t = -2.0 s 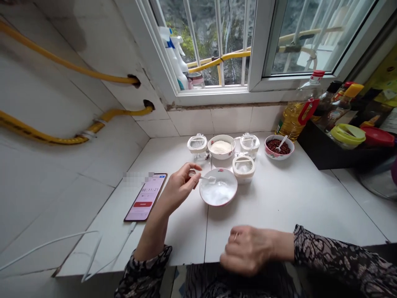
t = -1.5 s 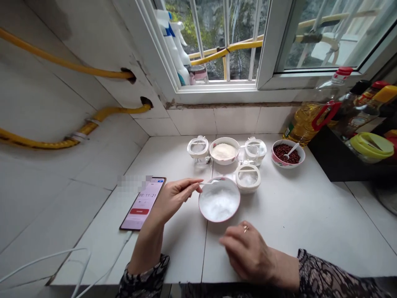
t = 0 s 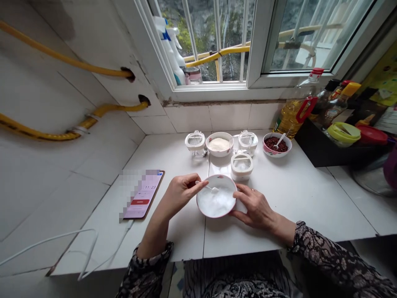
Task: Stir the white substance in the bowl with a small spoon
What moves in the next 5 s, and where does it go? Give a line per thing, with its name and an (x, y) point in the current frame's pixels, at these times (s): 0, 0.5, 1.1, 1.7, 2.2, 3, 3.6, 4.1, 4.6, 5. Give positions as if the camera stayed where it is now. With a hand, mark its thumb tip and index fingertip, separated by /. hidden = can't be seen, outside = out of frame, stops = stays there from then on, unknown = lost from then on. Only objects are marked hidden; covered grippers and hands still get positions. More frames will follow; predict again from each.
small white plastic spoon: (210, 188) (211, 188) (210, 183) (219, 162) (236, 162) (241, 160) (239, 160) (241, 159) (240, 160) (224, 165)
left hand: (208, 181)/(197, 192) (208, 180)/(195, 193) (203, 174)/(193, 187) (212, 155)/(200, 169) (231, 162)/(222, 168) (237, 159)/(229, 165) (235, 158)/(224, 165) (240, 159)/(232, 163) (235, 158)/(226, 165) (216, 160)/(207, 173)
right hand: (229, 211)/(231, 195) (231, 207)/(234, 187) stops

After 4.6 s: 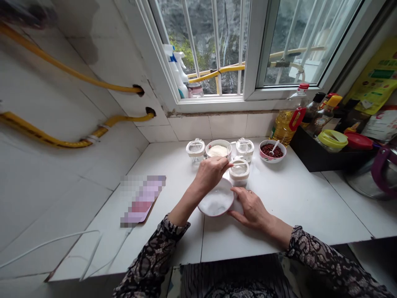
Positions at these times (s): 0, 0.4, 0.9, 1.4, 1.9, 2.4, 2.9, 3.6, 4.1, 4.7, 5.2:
small white plastic spoon: (236, 165) (221, 170) (203, 190) (204, 190) (209, 190) (209, 177) (234, 173) (212, 187) stops
left hand: (231, 163)/(223, 170) (213, 165)/(205, 177) (198, 183)/(186, 194) (199, 183)/(186, 194) (204, 183)/(191, 194) (203, 172)/(190, 184) (231, 171)/(223, 179) (209, 180)/(195, 190) (209, 178)/(198, 187) stops

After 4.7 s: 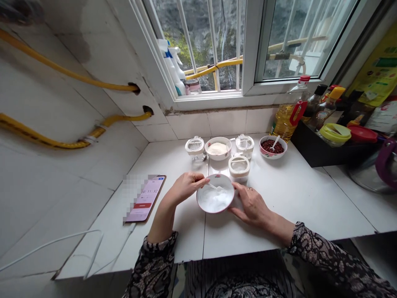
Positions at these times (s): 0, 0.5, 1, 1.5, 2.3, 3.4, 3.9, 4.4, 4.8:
small white plastic spoon: (213, 186) (214, 184) (219, 160) (226, 168) (201, 188) (212, 169) (228, 168) (202, 183) (206, 190)
left hand: (210, 179)/(197, 188) (208, 177)/(199, 187) (212, 157)/(206, 169) (216, 171)/(221, 169) (191, 183)/(185, 196) (201, 166)/(198, 177) (223, 169)/(222, 171) (194, 177)/(189, 190) (202, 183)/(195, 196)

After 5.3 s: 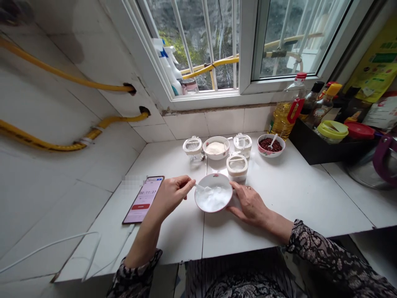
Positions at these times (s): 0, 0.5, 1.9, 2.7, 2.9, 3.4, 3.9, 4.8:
small white plastic spoon: (202, 188) (203, 185) (206, 182) (203, 187) (203, 186) (223, 159) (206, 176) (207, 187)
left hand: (196, 181)/(191, 194) (195, 179)/(189, 191) (197, 176)/(192, 188) (196, 180)/(190, 191) (195, 180)/(189, 191) (215, 159)/(215, 166) (195, 172)/(192, 183) (201, 181)/(196, 192)

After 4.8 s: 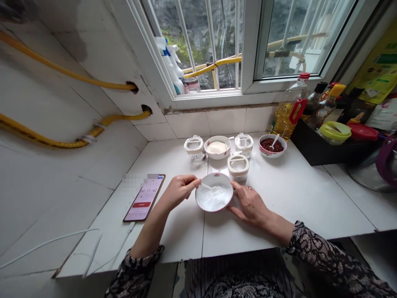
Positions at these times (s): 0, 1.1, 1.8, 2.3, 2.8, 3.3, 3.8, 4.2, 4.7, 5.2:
small white plastic spoon: (208, 186) (230, 163) (205, 186) (206, 185) (206, 178) (231, 164) (208, 183) (214, 185) (210, 183) (214, 165)
left hand: (202, 181)/(196, 192) (221, 163)/(220, 171) (198, 180)/(194, 191) (199, 179)/(194, 190) (199, 173)/(191, 183) (222, 163)/(220, 171) (199, 179)/(195, 189) (208, 180)/(202, 190) (201, 176)/(195, 188) (204, 161)/(200, 172)

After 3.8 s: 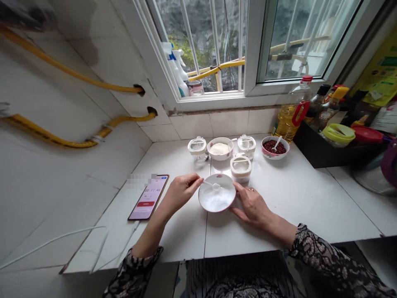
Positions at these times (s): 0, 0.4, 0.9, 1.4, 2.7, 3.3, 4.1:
small white plastic spoon: (211, 184) (216, 186) (212, 184) (216, 166) (213, 187) (211, 186) (229, 163)
left hand: (202, 179)/(197, 190) (210, 181)/(204, 191) (204, 177)/(198, 188) (206, 162)/(203, 172) (207, 181)/(201, 192) (203, 180)/(196, 190) (221, 162)/(219, 170)

